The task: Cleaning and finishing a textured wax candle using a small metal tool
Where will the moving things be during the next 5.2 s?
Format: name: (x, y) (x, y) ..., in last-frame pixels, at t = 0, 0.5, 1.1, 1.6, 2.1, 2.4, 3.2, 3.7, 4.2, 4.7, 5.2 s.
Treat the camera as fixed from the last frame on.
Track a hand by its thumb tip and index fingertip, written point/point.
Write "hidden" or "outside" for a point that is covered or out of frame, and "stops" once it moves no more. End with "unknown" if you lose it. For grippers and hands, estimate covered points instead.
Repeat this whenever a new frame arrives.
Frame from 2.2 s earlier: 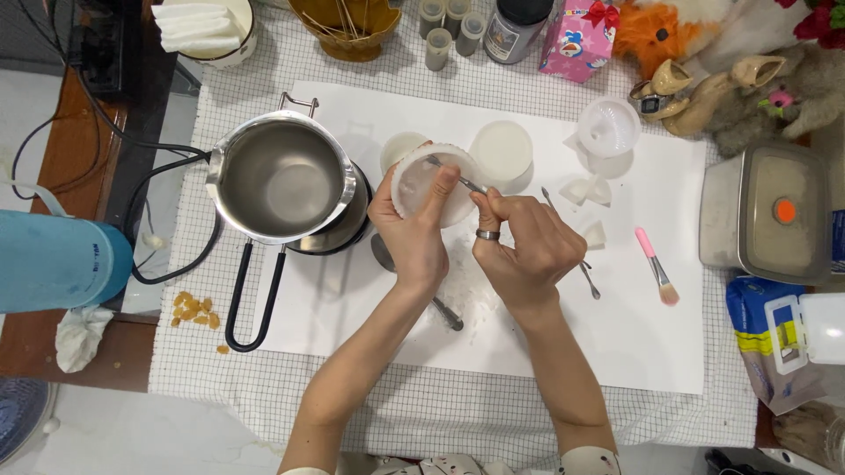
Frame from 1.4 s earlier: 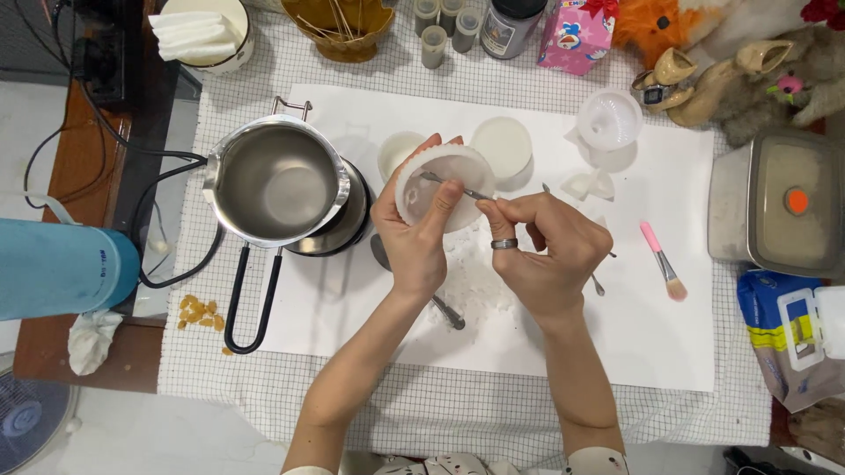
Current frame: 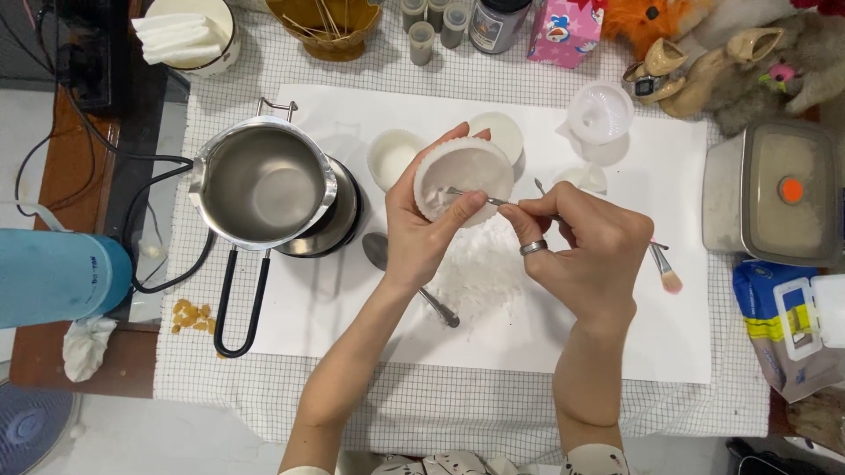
white ribbed bowl-shaped wax candle: (463, 182) (426, 182) (408, 175) (416, 174) (451, 176) (456, 182) (405, 178) (429, 173) (426, 178) (415, 184) (429, 174)
thin metal carving tool: (500, 202) (477, 188) (454, 181) (464, 171) (487, 183) (490, 195) (451, 182) (462, 185) stops
left hand: (489, 193)/(462, 129) (451, 171)/(422, 138) (443, 154)/(415, 155) (435, 155)/(408, 137) (467, 176)/(445, 124) (469, 182)/(448, 132) (439, 157)/(412, 154) (448, 167)/(423, 115) (441, 169)/(416, 134) (438, 166)/(413, 144) (438, 169)/(415, 123)
right hand: (510, 197)/(528, 214) (489, 187)/(495, 210) (463, 180)/(473, 211) (470, 169)/(482, 194) (491, 182)/(506, 199) (494, 191)/(510, 208) (459, 181)/(465, 212) (467, 183)/(483, 207) (469, 185)/(478, 212) (462, 184)/(467, 214) (468, 184)/(476, 209)

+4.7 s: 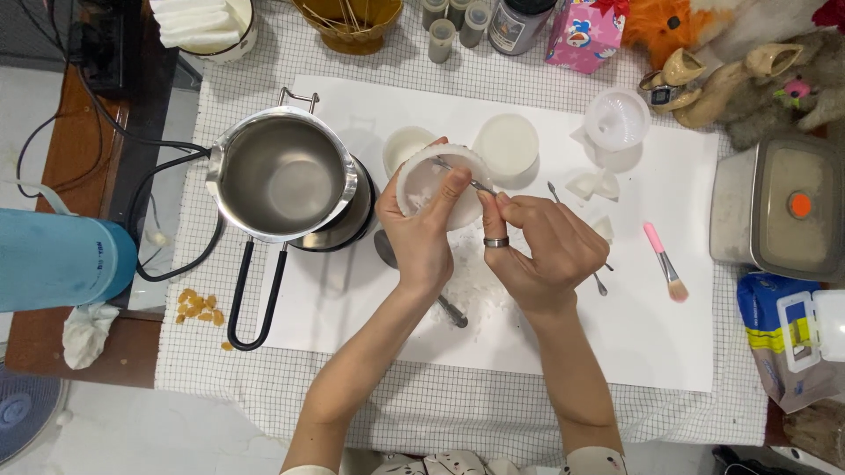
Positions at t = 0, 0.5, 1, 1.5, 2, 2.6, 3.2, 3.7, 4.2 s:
white ribbed bowl-shaped wax candle: (442, 186) (459, 176) (443, 182) (465, 173) (492, 180) (464, 177) (444, 171) (491, 173) (475, 179)
thin metal carving tool: (485, 189) (490, 193) (478, 188) (500, 190) (518, 205) (494, 195) (483, 179) (520, 179) (504, 191)
left hand: (468, 169)/(443, 145) (470, 172)/(447, 124) (455, 171)/(428, 139) (468, 172)/(454, 142) (514, 199)/(491, 114) (481, 179)/(459, 139) (455, 165)/(432, 117) (499, 193)/(493, 117) (493, 178)/(470, 144)
right hand: (492, 188)/(497, 219) (500, 189)/(507, 214) (484, 189)/(492, 218) (504, 187)/(518, 207) (531, 197)/(553, 229) (505, 191)/(520, 222) (483, 179)/(500, 201) (530, 177)/(542, 206) (509, 191)/(520, 211)

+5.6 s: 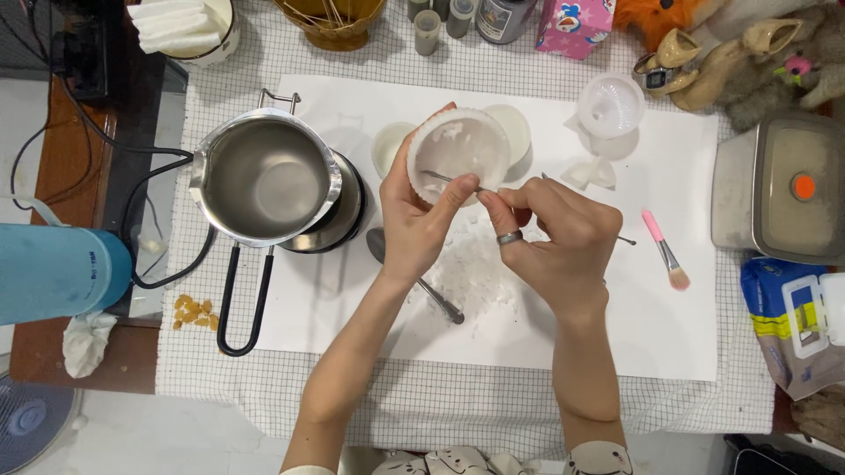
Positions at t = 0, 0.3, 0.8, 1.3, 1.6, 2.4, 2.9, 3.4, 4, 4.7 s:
white ribbed bowl-shaped wax candle: (458, 156) (444, 171) (448, 152) (420, 182) (458, 165) (481, 182) (474, 164) (450, 179) (443, 192) (446, 174)
thin metal carving tool: (485, 190) (472, 183) (477, 194) (457, 193) (496, 173) (516, 199) (500, 202) (491, 190) (483, 192) (485, 196)
left hand: (473, 166)/(444, 108) (461, 165)/(441, 147) (462, 167)/(421, 96) (449, 174)/(411, 160) (468, 180)/(444, 123) (493, 195)/(470, 149) (481, 179)/(451, 109) (477, 172)/(443, 163) (468, 169)/(445, 153) (457, 172)/(434, 123)
right hand: (490, 189)/(502, 207) (478, 184)/(487, 204) (478, 194)/(493, 211) (464, 193)/(473, 209) (500, 170)/(515, 188) (522, 196)/(540, 215) (506, 198)/(526, 219) (497, 189)/(513, 216) (491, 188)/(505, 215) (490, 198)/(506, 215)

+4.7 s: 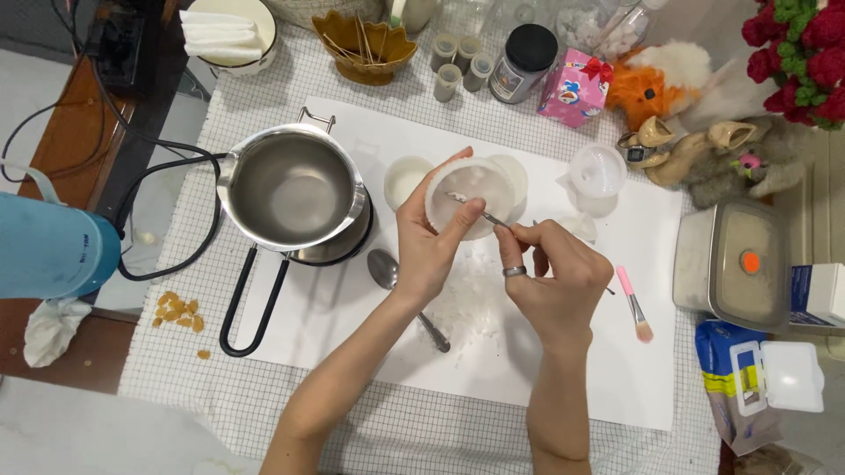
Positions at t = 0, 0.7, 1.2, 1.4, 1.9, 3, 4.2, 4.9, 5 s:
white ribbed bowl-shaped wax candle: (469, 198) (455, 210) (461, 201) (453, 204) (469, 200) (451, 211) (477, 196) (457, 202) (463, 203)
thin metal carving tool: (498, 222) (495, 216) (501, 219) (498, 218) (502, 222) (492, 216) (520, 222) (508, 217) (513, 221)
left hand: (480, 197)/(464, 153) (483, 195)/(466, 185) (484, 201)/(464, 179) (484, 199)/(462, 184) (483, 201)/(471, 176) (481, 194)/(462, 186) (487, 218)/(437, 151) (486, 200)/(462, 178) (495, 206)/(468, 150)
right hand: (502, 224)/(514, 241) (499, 215)/(505, 239) (506, 218)/(516, 234) (501, 215)/(510, 238) (504, 221)/(517, 237) (498, 214)/(502, 239) (523, 220)/(533, 234) (512, 213)/(519, 236) (516, 219)/(526, 241)

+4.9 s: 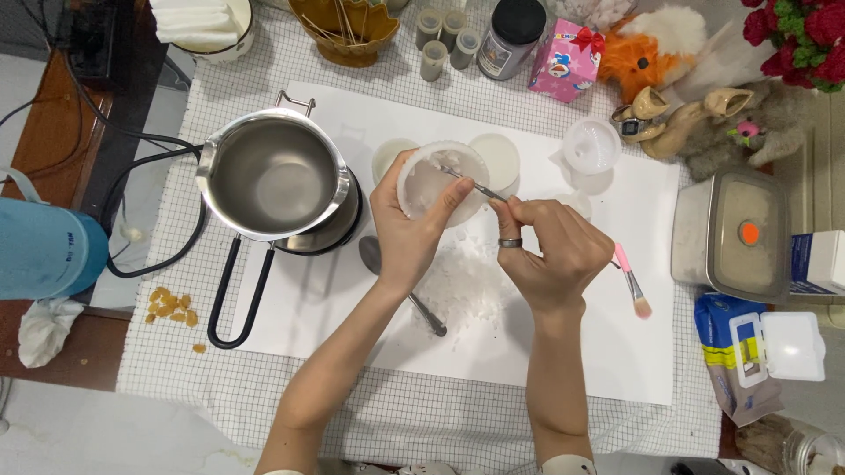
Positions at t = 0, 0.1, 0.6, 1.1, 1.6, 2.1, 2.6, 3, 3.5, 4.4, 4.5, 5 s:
white ribbed bowl-shaped wax candle: (442, 183) (447, 184) (444, 181) (434, 183) (442, 168) (468, 199) (460, 206) (451, 203) (463, 179) (473, 202) (463, 201) (470, 193)
thin metal carving tool: (495, 197) (500, 200) (499, 203) (490, 195) (492, 182) (506, 211) (509, 210) (498, 197) (518, 214) (518, 210) (493, 223) (505, 216)
left hand: (472, 180)/(446, 158) (480, 185)/(449, 128) (476, 183)/(446, 142) (472, 173)/(443, 155) (466, 164)/(444, 149) (492, 206)/(490, 156) (497, 206)/(483, 178) (489, 190)/(473, 185) (462, 191)/(471, 133) (430, 170)/(486, 165) (430, 168)/(477, 159) (435, 171)/(468, 151)
right hand: (499, 192)/(507, 216) (503, 198)/(515, 220) (503, 197)/(511, 219) (505, 192)/(508, 222) (496, 180)/(503, 198) (513, 211)/(516, 228) (518, 206)/(523, 225) (503, 196)/(510, 217) (520, 212)/(527, 223) (510, 205)/(522, 217) (493, 219)/(506, 226) (501, 213)/(513, 221)

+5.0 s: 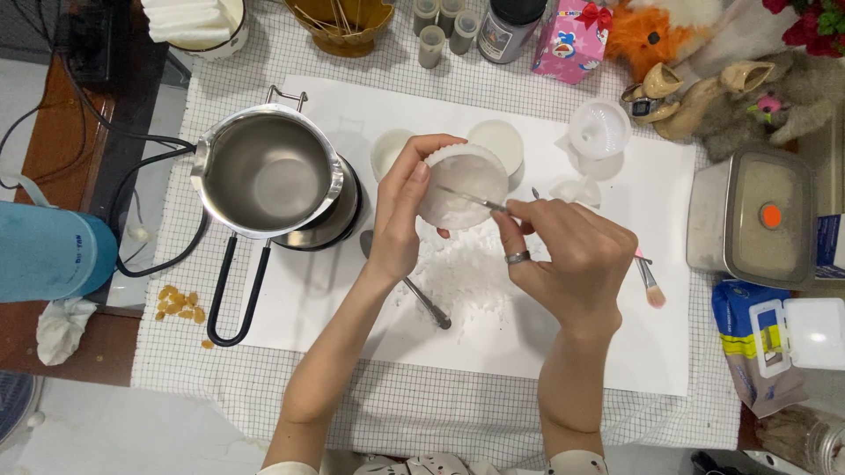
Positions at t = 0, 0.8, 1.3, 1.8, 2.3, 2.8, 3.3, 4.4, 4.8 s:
white ribbed bowl-shaped wax candle: (462, 186) (460, 189) (454, 179) (465, 188) (479, 190) (483, 184) (466, 189) (469, 185) (475, 185)
thin metal carving tool: (502, 208) (522, 194) (484, 223) (484, 217) (502, 223) (503, 228) (551, 202) (527, 201) (538, 214)
left hand: (423, 165)/(459, 142) (415, 170)/(468, 141) (408, 158)/(452, 122) (426, 167)/(478, 138) (447, 173)/(487, 139) (453, 173)/(483, 136) (437, 162)/(470, 145) (430, 161)/(477, 151) (431, 163)/(480, 150)
right hand: (498, 206)/(509, 214) (529, 195)/(532, 207) (496, 225)/(502, 247) (503, 221)/(504, 247) (515, 229)/(518, 245) (504, 233)/(516, 246) (560, 203)/(566, 210) (527, 198)/(534, 204) (537, 213)/(542, 217)

